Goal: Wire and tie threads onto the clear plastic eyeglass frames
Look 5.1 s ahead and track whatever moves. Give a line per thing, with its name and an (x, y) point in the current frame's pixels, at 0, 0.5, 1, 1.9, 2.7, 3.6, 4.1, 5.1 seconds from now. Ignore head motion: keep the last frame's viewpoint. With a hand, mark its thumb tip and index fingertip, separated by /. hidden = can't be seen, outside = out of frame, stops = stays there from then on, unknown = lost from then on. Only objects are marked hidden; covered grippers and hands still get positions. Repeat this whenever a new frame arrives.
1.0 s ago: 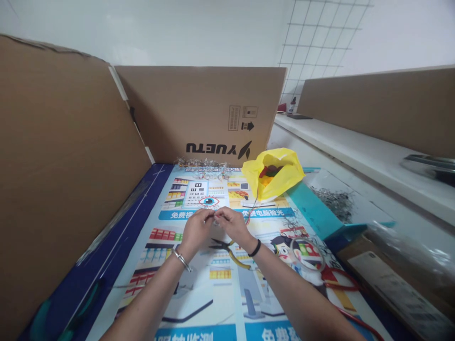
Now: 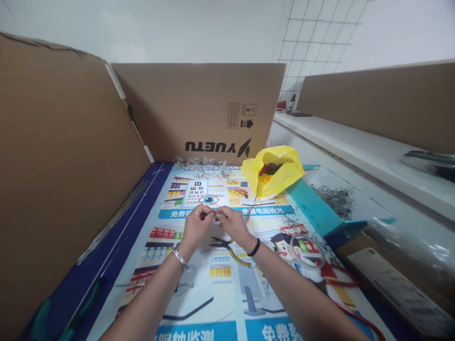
thin red thread: (214, 214) (213, 214) (213, 213) (206, 211) (205, 219) (207, 219) (203, 217) (202, 216)
small clear plastic piece: (216, 219) (215, 220) (217, 217) (209, 216) (206, 223) (207, 223) (204, 221) (203, 220)
left hand: (212, 215)/(212, 215) (212, 212)/(211, 212) (211, 210)/(209, 212) (202, 211)/(200, 211) (204, 217)/(202, 217) (207, 214)/(203, 214) (202, 213)/(198, 212) (201, 213)/(197, 212)
right hand: (218, 215)/(214, 217) (217, 213)/(216, 214) (221, 212)/(219, 211) (219, 213)/(216, 215) (212, 220)/(210, 220) (212, 225)/(207, 226) (244, 214)/(239, 216) (234, 214)/(232, 215)

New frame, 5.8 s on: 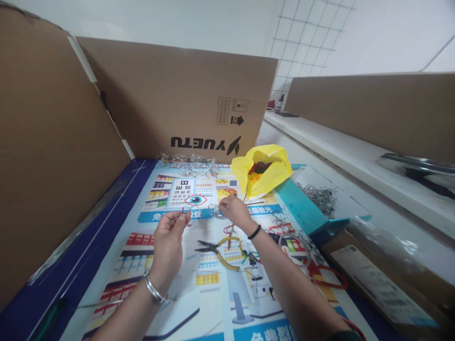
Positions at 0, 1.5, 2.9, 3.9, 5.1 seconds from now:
thin red thread: (188, 219) (186, 217) (187, 218) (186, 218) (201, 212)
small clear plastic piece: (218, 208) (218, 206) (217, 208) (214, 206) (207, 210)
left hand: (184, 215)/(182, 214) (185, 213)/(182, 213) (186, 214)/(182, 213) (185, 214)/(182, 213) (199, 210)/(196, 210)
right hand: (222, 207)/(221, 208) (226, 204)/(220, 205) (221, 208)/(220, 210) (218, 208)/(216, 206) (209, 209)/(212, 208)

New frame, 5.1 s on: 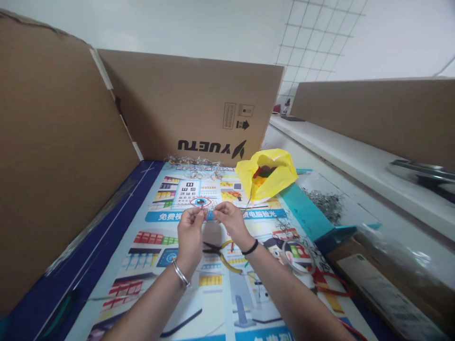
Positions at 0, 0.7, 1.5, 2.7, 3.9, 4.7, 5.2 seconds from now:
small clear plastic piece: (212, 212) (210, 215) (211, 216) (211, 217) (212, 219) stops
left hand: (204, 211)/(201, 211) (206, 213)/(203, 213) (206, 213)/(204, 212) (206, 217)/(210, 215) (207, 219)/(211, 219) (207, 223)/(211, 223) (207, 223)/(209, 224)
right hand: (214, 211)/(217, 210) (213, 217)/(212, 211) (214, 216)/(213, 210) (218, 220)/(209, 211) (219, 222)/(212, 221) (217, 225)/(211, 225) (217, 227)/(209, 226)

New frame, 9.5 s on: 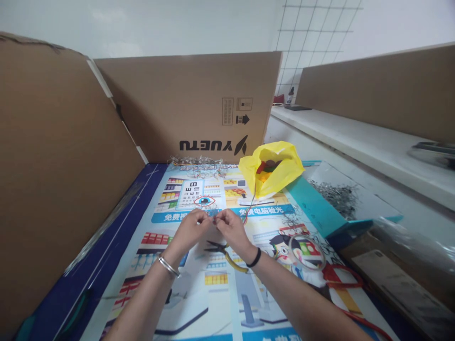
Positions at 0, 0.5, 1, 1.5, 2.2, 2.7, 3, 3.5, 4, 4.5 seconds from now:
left hand: (210, 218)/(206, 227) (213, 214)/(210, 224) (212, 221)/(212, 222) (208, 225)/(212, 226) (208, 223)/(209, 225) (208, 221)/(207, 222) (208, 220)/(205, 221) (206, 223)/(205, 222) (207, 221)/(209, 220) (206, 217)/(209, 218)
right hand: (218, 220)/(217, 221) (216, 225)/(216, 225) (215, 222)/(216, 223) (217, 224)/(215, 225) (215, 221)/(210, 216) (212, 224)/(210, 226) (212, 226)/(207, 226) (213, 226)/(207, 227) (216, 223)/(208, 222) (216, 220)/(209, 222)

